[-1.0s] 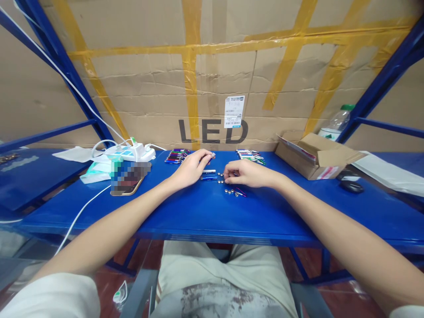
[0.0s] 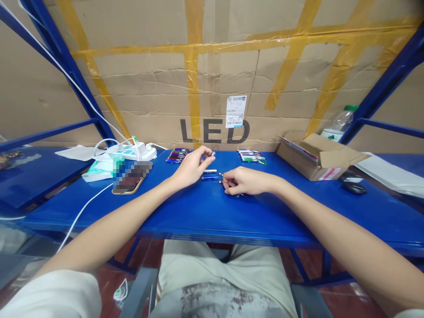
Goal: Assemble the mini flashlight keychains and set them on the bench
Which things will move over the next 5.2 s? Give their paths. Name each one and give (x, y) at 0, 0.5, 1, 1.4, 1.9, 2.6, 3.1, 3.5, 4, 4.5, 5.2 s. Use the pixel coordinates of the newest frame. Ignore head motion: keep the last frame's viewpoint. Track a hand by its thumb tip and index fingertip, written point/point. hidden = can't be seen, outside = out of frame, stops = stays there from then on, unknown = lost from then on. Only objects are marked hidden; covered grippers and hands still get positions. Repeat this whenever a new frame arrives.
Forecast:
right hand: (227, 192)/(232, 192) (229, 190)/(231, 191) (226, 187)/(227, 190) (223, 184)/(226, 186) (226, 167)/(228, 170) (226, 170)/(226, 173) (226, 167)/(225, 172) (227, 167)/(224, 170) (227, 166)/(225, 168) (227, 165)/(225, 165) (228, 163)/(225, 163)

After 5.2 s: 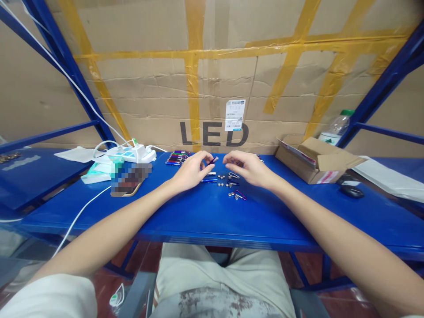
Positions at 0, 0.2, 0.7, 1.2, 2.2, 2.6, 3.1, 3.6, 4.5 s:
purple mini flashlight body: (213, 161) (214, 160) (213, 161) (215, 163) (215, 163) (216, 163) (217, 164) (216, 164) (217, 170)
silver button battery: (226, 164) (225, 165) (229, 158) (234, 152) (229, 156) (227, 157) (229, 157) (228, 158) (222, 167)
left hand: (214, 166)/(213, 162) (214, 165)/(213, 162) (214, 165)/(212, 163) (215, 167)/(214, 165) (217, 168)/(215, 165) (217, 168)/(216, 165) (219, 170)/(217, 167) (219, 170)/(217, 167) (223, 175)/(222, 172)
right hand: (227, 165)/(224, 166) (227, 166)/(225, 167) (230, 159)/(230, 160) (234, 150)/(232, 153) (229, 158)/(229, 157) (227, 158)/(227, 158) (229, 159)/(229, 157) (228, 159)/(228, 158) (223, 169)/(222, 152)

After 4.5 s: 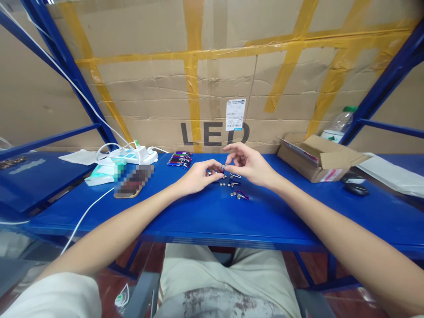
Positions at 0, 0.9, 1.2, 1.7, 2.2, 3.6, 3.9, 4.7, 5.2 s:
right hand: (224, 169)/(223, 152) (224, 175)/(221, 157) (224, 174)/(221, 157) (224, 175)/(221, 157) (224, 175)/(221, 157) (226, 168)/(222, 159) (226, 168)/(223, 160) (233, 198)/(231, 191) (235, 196)/(226, 191)

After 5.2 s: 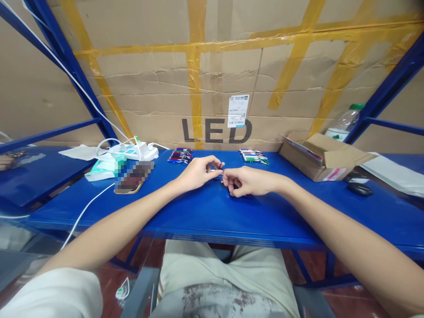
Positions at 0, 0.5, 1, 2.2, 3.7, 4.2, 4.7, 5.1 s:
purple mini flashlight body: (219, 166) (219, 165) (219, 165) (223, 175) (220, 164) stops
left hand: (222, 171)/(221, 168) (223, 171)/(221, 167) (222, 171)/(220, 167) (226, 179)/(226, 176) (222, 170)/(220, 167) stops
right hand: (236, 194)/(227, 189) (236, 191)/(229, 185) (236, 194)/(229, 188) (234, 175)/(232, 163) (239, 195)/(239, 195) (237, 191)/(239, 194) stops

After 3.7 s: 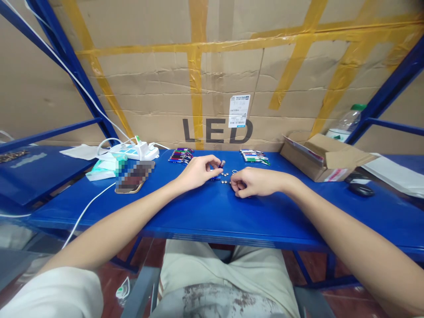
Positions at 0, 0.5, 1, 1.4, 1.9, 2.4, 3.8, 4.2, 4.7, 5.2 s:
purple mini flashlight body: (221, 164) (221, 164) (220, 164) (220, 164) (221, 164) (221, 164) (223, 174) (223, 174) (223, 173) (220, 162)
left hand: (223, 170)/(221, 167) (223, 170)/(221, 168) (223, 170)/(221, 167) (223, 171)/(221, 167) (223, 171)/(221, 167) (224, 170)/(221, 168) (225, 178)/(226, 175) (225, 178)/(227, 175) (225, 177)/(227, 174) (220, 168)/(222, 165)
right hand: (240, 195)/(240, 195) (237, 192)/(240, 194) (241, 194)/(240, 193) (239, 191)/(241, 194) (233, 193)/(239, 193) (233, 190)/(238, 192) (235, 173)/(231, 164) (232, 174)/(228, 166) (234, 172)/(231, 164) (241, 190)/(245, 188)

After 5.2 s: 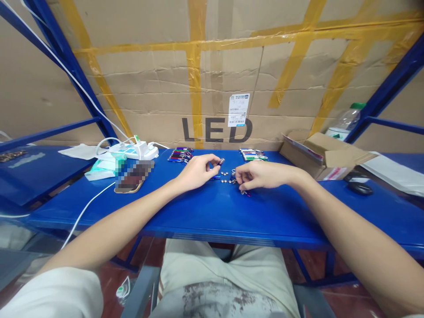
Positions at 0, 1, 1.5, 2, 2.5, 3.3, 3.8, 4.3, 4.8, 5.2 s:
silver end cap with keychain clip: (235, 180) (228, 166) (227, 165) (227, 167) (227, 166) (227, 167) (229, 166) (228, 165) stops
right hand: (240, 190)/(244, 187) (232, 164)/(235, 166) (231, 165)/(234, 166) (230, 167)/(233, 169) (229, 167)/(233, 169) (227, 169)/(232, 171) (230, 170)/(236, 170) (226, 166)/(231, 167) (226, 161)/(229, 163) (224, 165)/(229, 169)

